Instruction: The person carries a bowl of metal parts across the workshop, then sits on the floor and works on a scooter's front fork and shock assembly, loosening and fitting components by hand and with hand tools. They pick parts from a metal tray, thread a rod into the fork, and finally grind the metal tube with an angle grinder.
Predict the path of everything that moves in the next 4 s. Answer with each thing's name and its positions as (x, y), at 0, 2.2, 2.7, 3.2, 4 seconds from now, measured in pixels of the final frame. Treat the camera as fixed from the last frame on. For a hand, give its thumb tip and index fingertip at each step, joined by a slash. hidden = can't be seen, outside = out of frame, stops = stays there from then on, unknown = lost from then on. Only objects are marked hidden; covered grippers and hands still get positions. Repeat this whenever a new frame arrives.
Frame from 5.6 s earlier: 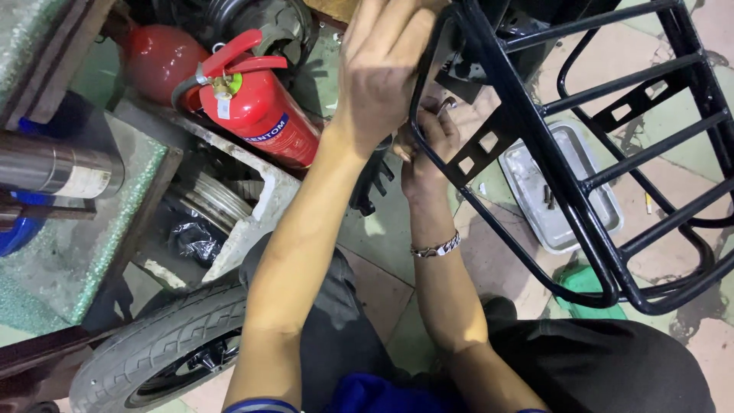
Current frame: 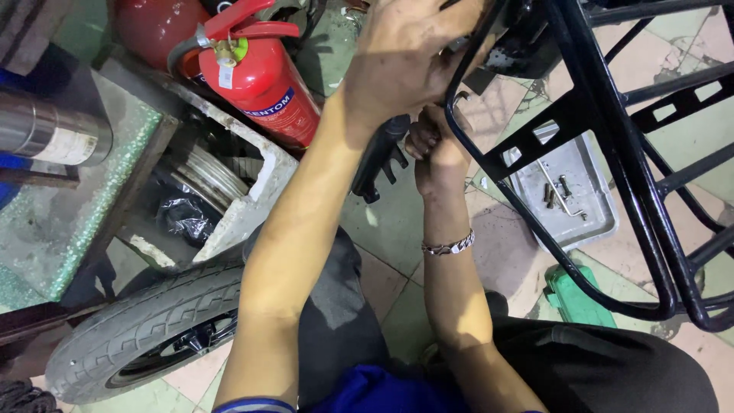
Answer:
left hand: (489, 43)/(487, 3) (496, 31)/outside unknown

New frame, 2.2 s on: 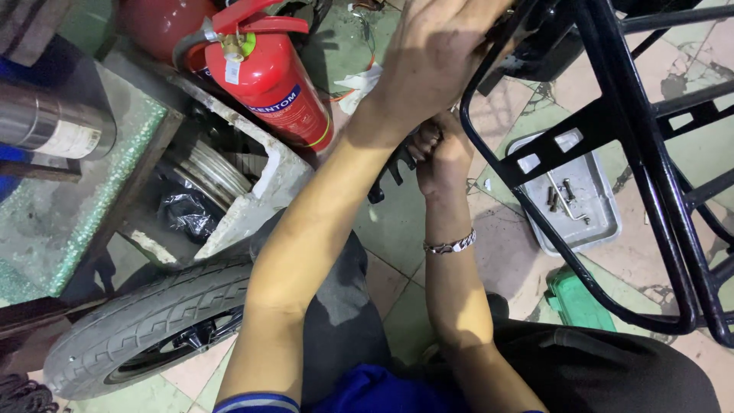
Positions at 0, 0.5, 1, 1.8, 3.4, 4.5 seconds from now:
right hand: (437, 112)/(439, 129) (438, 112)/(442, 122) (439, 110)/(444, 113) (437, 111)/(434, 113) (439, 111)/(433, 111) (452, 106)/(449, 125)

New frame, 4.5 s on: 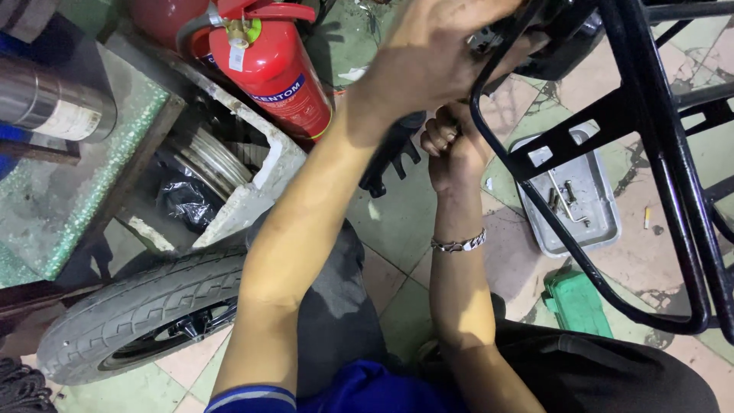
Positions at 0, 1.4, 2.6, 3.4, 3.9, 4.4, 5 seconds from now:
silver L-shaped hex key: hidden (592, 98) hidden (692, 361) (452, 363) (540, 140) (535, 158)
black metal scooter rack: (645, 151) (645, 151) (645, 151) (678, 163) (649, 163) stops
black and chrome fork leg: (397, 138) (416, 18) (437, 33) (451, 54) (463, 50) (447, 51) (437, 55)
left hand: (518, 51)/(522, 3) (480, 29)/outside (488, 61)/outside (481, 105)/(518, 29) (494, 106)/(526, 28) (476, 111)/(512, 31) (469, 116)/(510, 29)
right hand: (459, 103)/(455, 122) (547, 47)/(551, 54) (568, 178)/(562, 169) (723, 285)/outside (538, 277)/(544, 258) (532, 70)/(540, 73) (541, 76)/(537, 78)

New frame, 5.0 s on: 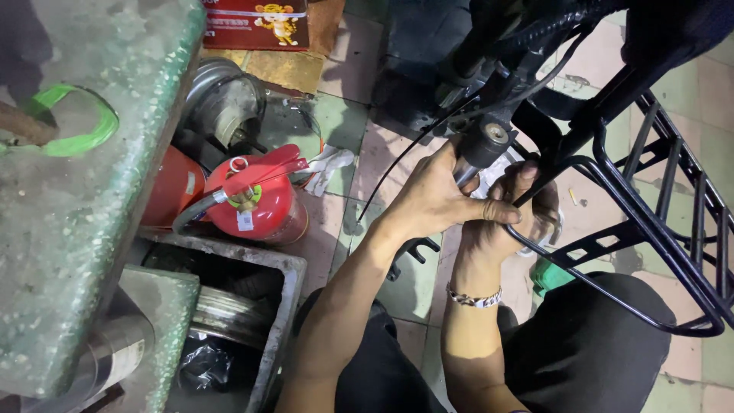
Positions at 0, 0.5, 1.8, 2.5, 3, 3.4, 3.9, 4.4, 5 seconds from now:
silver L-shaped hex key: (553, 226) hidden (572, 219) (563, 219) (627, 254) (690, 288) (687, 296) (690, 297) (715, 327)
black metal scooter rack: (637, 218) (637, 218) (637, 218) (637, 218) (637, 218) (639, 203) (637, 206) (646, 205) (669, 216)
black and chrome fork leg: (459, 179) (464, 182) (466, 188) (463, 187) (444, 204) (451, 225) (451, 225) (452, 220) (459, 241)
left hand: (512, 222)/(496, 143) (516, 224)/(500, 161) (523, 235)/(507, 176) (521, 225)/(499, 179) (507, 218)/(474, 186) (518, 221)/(474, 196) (523, 229)/(483, 194) (520, 231)/(478, 197) (512, 190)/(530, 150)
right hand: (531, 169)/(525, 167) (524, 169)/(513, 174) (547, 174)/(536, 190) (527, 166)/(524, 171) (613, 316)/(611, 300) (619, 267)/(688, 262) (661, 276)/(673, 253) (657, 275)/(674, 251) (707, 281)/(716, 252)

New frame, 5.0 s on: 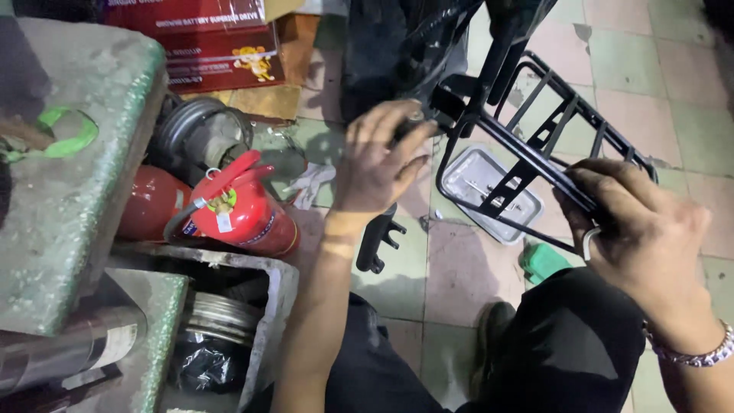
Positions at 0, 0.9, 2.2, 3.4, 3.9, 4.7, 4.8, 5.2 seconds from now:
silver L-shaped hex key: (588, 240) (600, 238) (613, 232) (607, 241) stops
black and chrome fork leg: (384, 206) (387, 212) (388, 182) (399, 176) (403, 179) (393, 216) (393, 218) (387, 212)
left hand: (425, 157)/(422, 118) (441, 134)/(447, 117) (435, 157)/(394, 140) (414, 162)/(415, 166) (456, 139)/(445, 114) (449, 128)/(444, 119) (454, 130)/(446, 122) (441, 134)/(452, 111)
right hand: (579, 202)/(574, 174) (570, 193)/(581, 171) (572, 183)/(587, 164) (562, 196)/(584, 184) (562, 195)/(584, 183) (567, 197)/(585, 184) stops

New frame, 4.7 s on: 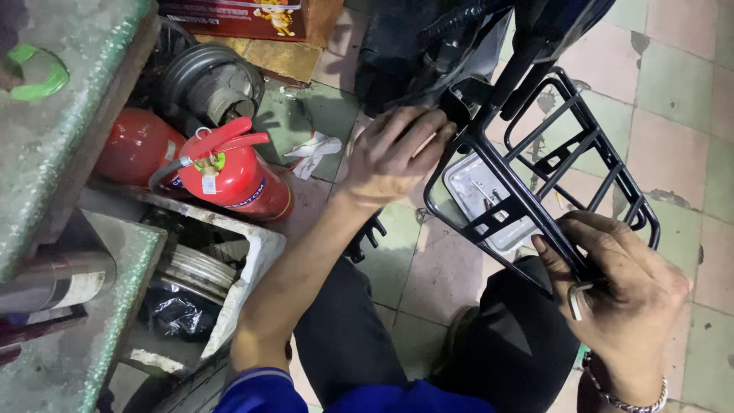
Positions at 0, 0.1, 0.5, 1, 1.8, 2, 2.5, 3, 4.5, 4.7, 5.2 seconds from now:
silver L-shaped hex key: (576, 299) (574, 300) (575, 297) (531, 272) (510, 260) (514, 241) (514, 241) hidden hidden hidden hidden
black metal scooter rack: (539, 184) (538, 184) (540, 182) (429, 229) (429, 229) (429, 229) hidden hidden hidden hidden hidden
black and chrome fork leg: (378, 209) (378, 212) (375, 206) (387, 228) (401, 214) stops
left hand: (447, 136)/(444, 125) (451, 139)/(444, 129) (437, 140)/(452, 119) (425, 159)/(429, 121) (469, 244)/(497, 250) (469, 244)/(492, 250) (557, 302)/(574, 296) (654, 411)/(656, 404) outside outside outside
right hand: (547, 238)/(569, 229) (547, 237)/(568, 228) (551, 235)/(570, 230) (645, 278)/(698, 244) (523, 246)/(511, 238) (524, 248)/(527, 236) (553, 301)/(533, 280) outside outside outside outside

